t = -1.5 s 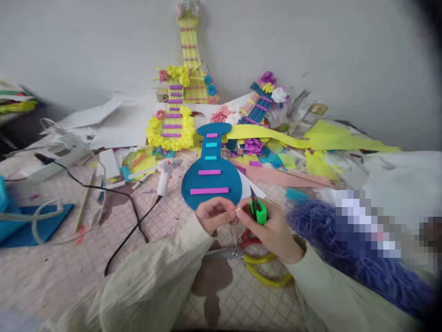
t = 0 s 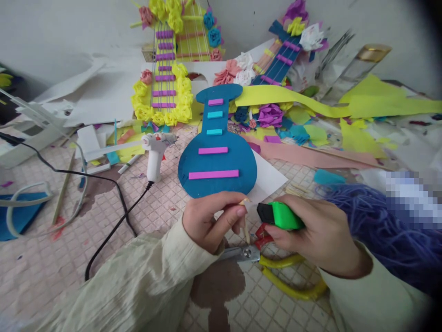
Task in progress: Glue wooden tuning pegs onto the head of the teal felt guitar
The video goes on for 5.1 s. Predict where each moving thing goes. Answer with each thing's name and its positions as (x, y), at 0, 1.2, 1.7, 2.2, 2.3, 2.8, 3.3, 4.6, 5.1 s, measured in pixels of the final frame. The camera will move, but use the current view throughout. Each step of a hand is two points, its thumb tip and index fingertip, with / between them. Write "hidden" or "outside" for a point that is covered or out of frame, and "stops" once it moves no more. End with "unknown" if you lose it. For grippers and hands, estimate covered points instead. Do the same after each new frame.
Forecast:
green and black utility knife: (278, 215) (279, 194) (312, 192) outside outside (340, 171) (299, 201) (273, 217) (273, 219)
small wooden peg: (242, 203) (262, 259) (244, 209) (241, 200) (245, 201) (237, 198) (224, 193) (240, 207) (242, 210)
left hand: (243, 208)/(253, 207) (259, 251)/(272, 272) (242, 214)/(251, 219) (238, 209)/(248, 206) (239, 210)/(249, 205) (239, 205)/(241, 198) (229, 199)/(235, 211) (239, 210)/(250, 213) (237, 212)/(252, 217)
right hand: (263, 226)/(275, 217) (273, 201)/(292, 211) (289, 199)/(305, 205) outside/(439, 199) outside (301, 183)/(313, 194) (284, 211)/(285, 213) (263, 233)/(271, 216) (261, 233)/(271, 220)

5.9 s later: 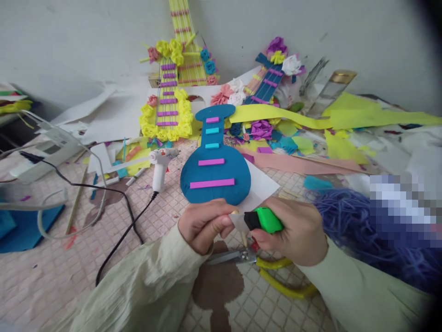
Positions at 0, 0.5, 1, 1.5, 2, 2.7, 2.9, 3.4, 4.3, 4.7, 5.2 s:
green and black utility knife: (262, 219) (284, 190) (265, 220) (265, 221) (264, 223) (263, 228) (262, 232) (268, 223) (265, 229) (277, 199) (266, 228)
small wooden peg: (233, 214) (224, 207) (232, 208) (234, 211) (235, 214) (235, 218) (234, 223) (231, 212) (236, 223) (233, 234) (236, 219)
left hand: (232, 221)/(244, 230) (227, 219)/(236, 235) (230, 211)/(238, 218) (235, 220)/(245, 225) (233, 219)/(244, 222) (230, 223)/(242, 229) (234, 228)/(243, 237) (229, 218)/(239, 227) (235, 225)/(243, 232) (242, 245)/(249, 257) (235, 224)/(246, 229)
right hand: (251, 233)/(264, 222) (273, 193)/(290, 205) (252, 231)/(270, 226) (250, 232)/(269, 226) (249, 236)/(270, 229) (248, 239)/(269, 233) (248, 249)/(267, 236) (254, 235)/(268, 229) (253, 245)/(271, 241) (264, 208)/(283, 216) (252, 240)/(271, 232)

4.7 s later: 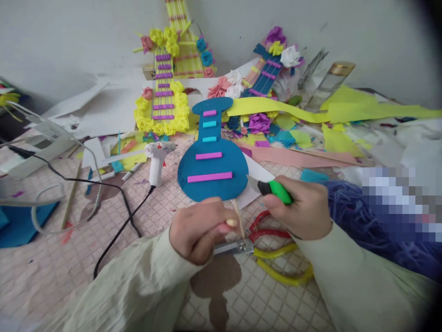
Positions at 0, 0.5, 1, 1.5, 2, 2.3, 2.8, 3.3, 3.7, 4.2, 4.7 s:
green and black utility knife: (275, 190) (265, 218) (266, 217) (264, 219) (262, 218) (262, 219) (263, 227) (272, 198) (263, 219) stops
small wooden peg: (231, 223) (235, 209) (231, 206) (234, 210) (234, 210) (234, 210) (232, 219) (232, 212) (226, 193) (230, 200) (223, 196)
left hand: (240, 233)/(247, 246) (234, 214)/(244, 219) (230, 213)/(242, 212) (230, 216)/(244, 212) (228, 216)/(239, 210) (227, 216)/(242, 210) (236, 224)/(245, 228) (237, 223)/(247, 234) (230, 201)/(242, 209) (231, 206)/(244, 221) (224, 201)/(237, 219)
right hand: (262, 198)/(281, 207) (250, 230)/(270, 223) (253, 229)/(272, 226) (250, 231)/(270, 227) (248, 230)/(266, 226) (248, 230)/(264, 226) (250, 244)/(268, 235) (264, 200)/(280, 204) (252, 230)/(263, 218) (253, 239)/(264, 223) (253, 235)/(264, 222)

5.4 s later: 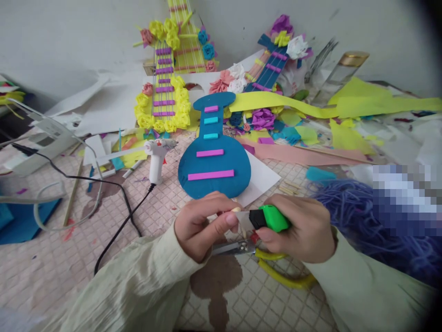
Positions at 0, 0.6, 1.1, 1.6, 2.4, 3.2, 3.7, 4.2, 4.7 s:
green and black utility knife: (268, 218) (266, 215) (275, 221) (290, 190) (247, 227) (262, 212) (263, 208) (262, 210) (289, 183)
small wooden peg: (235, 210) (234, 206) (240, 214) (232, 199) (224, 180) (230, 194) (232, 197) (236, 200) (233, 203)
left hand: (237, 217)/(246, 226) (237, 214)/(248, 225) (244, 221)/(239, 211) (246, 210)/(239, 207) (230, 184)/(233, 190) (229, 197)/(237, 205) (230, 205)/(240, 203) (232, 205)/(242, 206) (238, 210)/(247, 226)
right hand: (255, 230)/(268, 221) (252, 228)/(268, 219) (250, 224)/(247, 213) (269, 196)/(266, 196) (240, 240)/(246, 221) (251, 223)/(260, 215) (250, 216)/(265, 215) (251, 221)/(265, 219) (279, 186)/(293, 198)

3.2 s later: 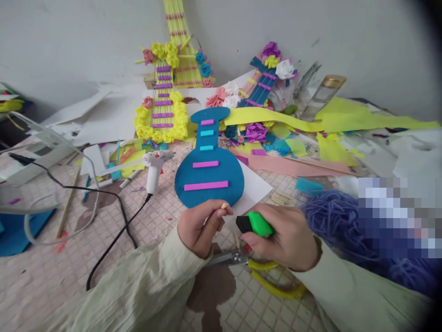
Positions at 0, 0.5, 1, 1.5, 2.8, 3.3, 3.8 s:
green and black utility knife: (253, 223) (255, 219) (254, 222) (277, 196) (258, 232) (290, 178) (257, 229)
small wooden peg: (224, 207) (226, 209) (229, 212) (225, 216) (227, 226) (225, 271) (225, 221)
left hand: (222, 210)/(230, 216) (224, 218)/(233, 215) (225, 218)/(235, 218) (229, 224)/(238, 238) (221, 235)/(236, 239) (226, 261)/(227, 269) (222, 228)/(235, 239)
right hand: (243, 235)/(252, 226) (242, 228)/(257, 225) (243, 233)/(256, 230) (268, 199)/(282, 210) (244, 247)/(264, 239) (272, 185)/(286, 199) (244, 242)/(260, 235)

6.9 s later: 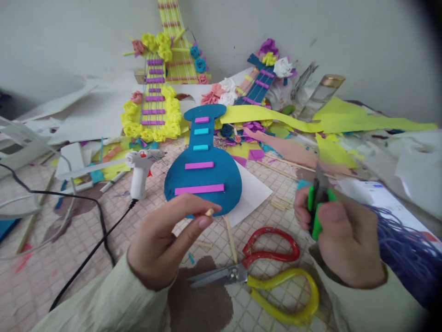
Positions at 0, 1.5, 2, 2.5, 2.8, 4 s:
green and black utility knife: (319, 201) (296, 231) (283, 255) (268, 255) (269, 258) (436, 222)
small wooden peg: (209, 213) (247, 291) (226, 237) (227, 246) (230, 249) hidden
left hand: (209, 217)/(220, 214) (252, 320)/(248, 222) (234, 249)/(243, 239) (234, 255)/(243, 249) (230, 254)/(247, 253) (240, 234)/(236, 230)
right hand: (319, 205)/(305, 217) (334, 214)/(282, 252) (275, 276)/(269, 257) (252, 272)/(256, 251) (252, 278)/(257, 256) outside/(380, 219)

